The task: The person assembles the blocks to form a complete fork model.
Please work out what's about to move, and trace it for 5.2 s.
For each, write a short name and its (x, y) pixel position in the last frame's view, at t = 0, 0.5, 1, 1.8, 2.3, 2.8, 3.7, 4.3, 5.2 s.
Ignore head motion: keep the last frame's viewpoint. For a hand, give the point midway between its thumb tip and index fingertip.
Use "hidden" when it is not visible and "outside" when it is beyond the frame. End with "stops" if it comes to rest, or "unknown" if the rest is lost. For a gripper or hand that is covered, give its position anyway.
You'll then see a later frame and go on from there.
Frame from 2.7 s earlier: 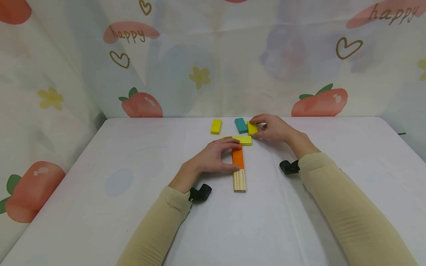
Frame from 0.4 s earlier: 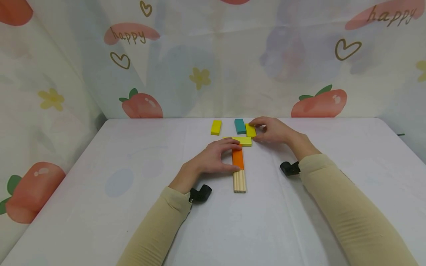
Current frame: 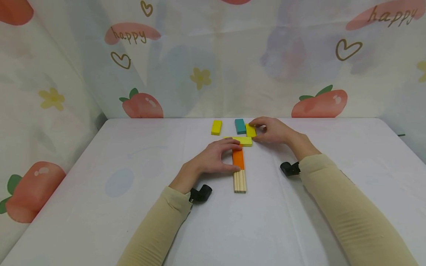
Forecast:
right hand: (258, 132) (258, 132) (259, 132) (261, 126) (258, 124) (252, 123) (246, 126) stops

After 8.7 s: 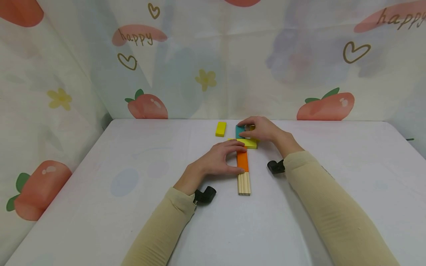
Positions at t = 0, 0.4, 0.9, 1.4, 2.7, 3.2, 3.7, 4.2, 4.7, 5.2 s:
right hand: (247, 130) (247, 131) (247, 131) (247, 132) (249, 132) (254, 130) (256, 129) (253, 131) (250, 134) (248, 138)

